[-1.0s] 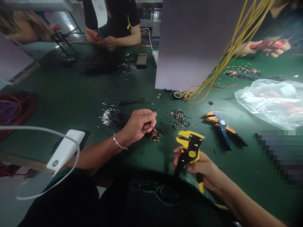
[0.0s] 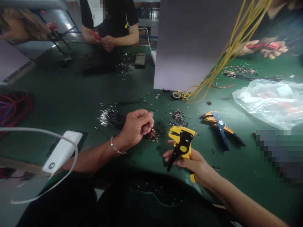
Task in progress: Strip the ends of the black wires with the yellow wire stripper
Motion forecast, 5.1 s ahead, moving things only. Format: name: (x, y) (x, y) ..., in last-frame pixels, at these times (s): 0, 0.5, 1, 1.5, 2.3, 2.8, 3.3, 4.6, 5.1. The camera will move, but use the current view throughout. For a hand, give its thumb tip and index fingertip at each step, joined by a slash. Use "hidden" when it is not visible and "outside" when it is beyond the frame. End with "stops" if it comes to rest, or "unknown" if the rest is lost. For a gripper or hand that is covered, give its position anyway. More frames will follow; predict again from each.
yellow and black wire stripper: (183, 149) (175, 141) (173, 140) (177, 141) (178, 146) (178, 147) (178, 147) (182, 159) (184, 158)
short thin black wire: (152, 122) (155, 127) (155, 126) (154, 124) (155, 127) (156, 128) (156, 128) (159, 133) (160, 134)
left hand: (156, 113)/(150, 124) (157, 115)/(154, 126) (157, 115)/(154, 124) (156, 113)/(154, 122) (158, 116)/(153, 124) (159, 117)/(154, 125) (159, 117)/(154, 126) (164, 128)/(154, 136) (165, 129)/(155, 137)
right hand: (177, 163)/(170, 144) (169, 153)/(165, 139) (168, 152)/(165, 144) (171, 152)/(165, 139) (175, 161)/(165, 146) (171, 158)/(168, 156) (168, 156)/(170, 156) (183, 157)/(177, 152) (188, 155)/(180, 149)

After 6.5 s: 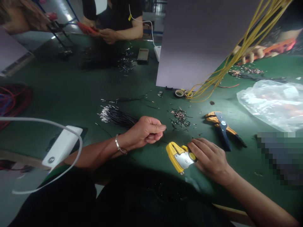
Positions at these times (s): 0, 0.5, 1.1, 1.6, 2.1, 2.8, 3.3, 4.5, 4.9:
yellow and black wire stripper: (187, 158) (217, 155) (187, 132) (185, 130) (186, 131) (188, 127) (188, 128) (187, 129) (190, 127)
short thin black wire: (163, 132) (157, 125) (160, 127) (166, 131) (165, 131) (167, 138) (166, 136) (166, 139) (163, 129)
left hand: (170, 129)/(158, 135) (162, 118)/(153, 126) (164, 120)/(157, 129) (171, 128)/(162, 135) (169, 131)/(165, 131) (166, 139)/(167, 139) (165, 137)/(168, 136) (166, 140)/(167, 138) (164, 130)/(165, 130)
right hand: (193, 153)/(186, 147) (206, 152)/(204, 145) (178, 140)/(174, 135) (171, 143)/(172, 134) (174, 146)/(173, 137) (177, 141)/(175, 132) (176, 142)/(176, 132) (175, 143)/(173, 135) (177, 140)/(176, 132)

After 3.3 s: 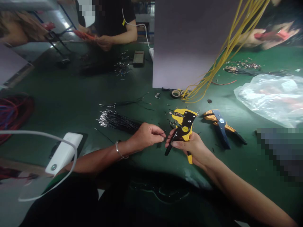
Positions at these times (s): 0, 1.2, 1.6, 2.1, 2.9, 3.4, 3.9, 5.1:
yellow and black wire stripper: (185, 130) (183, 130) (186, 128) (185, 129) (183, 131) (186, 130) (181, 134) (175, 139)
short thin black wire: (164, 138) (163, 141) (160, 132) (161, 137) (164, 144) (161, 135) (155, 120) (155, 128)
left hand: (163, 139)/(166, 138) (163, 142)/(165, 140) (160, 133)/(162, 133) (162, 141)/(167, 134) (162, 143)/(165, 148) (160, 135)/(161, 136) (154, 122)/(155, 121) (158, 130)/(158, 129)
right hand: (173, 144)/(173, 135) (172, 145)/(170, 137) (174, 142)/(173, 134) (173, 143)/(172, 135) (171, 145)/(170, 137) (174, 143)/(172, 136) (172, 147)/(170, 140) (168, 152)/(168, 149)

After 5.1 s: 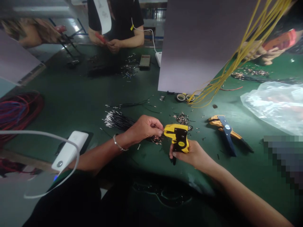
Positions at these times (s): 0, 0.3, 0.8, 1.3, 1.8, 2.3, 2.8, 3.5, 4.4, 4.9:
yellow and black wire stripper: (181, 143) (181, 143) (182, 145) (182, 146) (184, 147) (187, 149) (188, 145) (191, 144) (193, 147) (192, 144)
short thin black wire: (161, 131) (162, 131) (162, 133) (162, 135) (163, 137) (165, 138) stops
left hand: (164, 133)/(164, 132) (164, 134)/(164, 133) (162, 136)/(163, 134) (160, 138)/(163, 139) (161, 139)/(163, 142) (164, 138)/(165, 142) stops
right hand: (173, 155)/(174, 152) (174, 156)/(174, 152) (175, 153)/(177, 153) (178, 152)/(180, 154) (183, 154)/(185, 157) (186, 155)/(189, 159) (188, 156)/(189, 158) (189, 157)/(189, 156) stops

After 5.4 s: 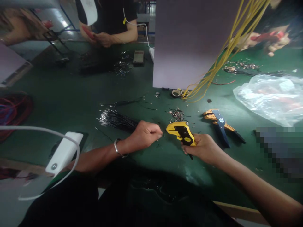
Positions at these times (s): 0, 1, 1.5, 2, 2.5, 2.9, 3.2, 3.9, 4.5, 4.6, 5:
yellow and black wire stripper: (186, 137) (181, 143) (171, 149) (172, 146) stops
short thin black wire: (161, 133) (158, 127) (160, 125) (159, 125) (163, 130) (164, 132) (164, 132) (164, 133) (164, 132) stops
left hand: (160, 133)/(159, 138) (159, 128)/(159, 128) (158, 126)/(160, 126) (156, 127)/(159, 129) (158, 133)/(158, 137) (160, 132)/(162, 136) (160, 133)/(162, 138) (162, 134)/(164, 136) (161, 133)/(163, 135) stops
right hand: (184, 148)/(185, 149) (174, 155)/(174, 154) (168, 154)/(178, 158) (173, 148)/(186, 153) (165, 133)/(164, 133) (169, 133)/(169, 133) (168, 134)/(167, 135) (171, 136)/(171, 136) (173, 134)/(174, 135) (174, 134)/(174, 135) (174, 131)/(175, 133)

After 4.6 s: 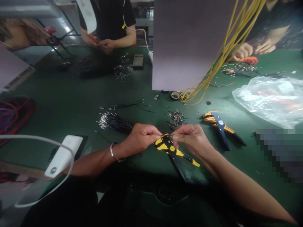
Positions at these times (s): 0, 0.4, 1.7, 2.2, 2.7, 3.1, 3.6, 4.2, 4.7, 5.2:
yellow and black wire stripper: (172, 150) (172, 150) (180, 150) (178, 154) (190, 174) (190, 154) (181, 151) (178, 147) stops
short thin black wire: (163, 135) (161, 134) (157, 129) (158, 134) (159, 131) (159, 134) (160, 135) (159, 134) (159, 135) (157, 135)
left hand: (160, 136)/(162, 138) (159, 135)/(161, 137) (157, 129)/(158, 130) (159, 134)/(160, 135) (160, 133)/(160, 133) (158, 136)/(160, 137) (159, 136)/(160, 138) (157, 136)/(161, 137) (154, 135)/(160, 135) (154, 136)/(158, 136)
right hand: (173, 137)/(173, 138) (173, 135)/(174, 136) (180, 151)/(180, 147) (173, 153)/(173, 155) (187, 198)/(172, 175) (181, 168)/(172, 154) (171, 161)/(164, 150) (168, 156)/(167, 154) (170, 165)/(166, 159) (169, 158)/(167, 155)

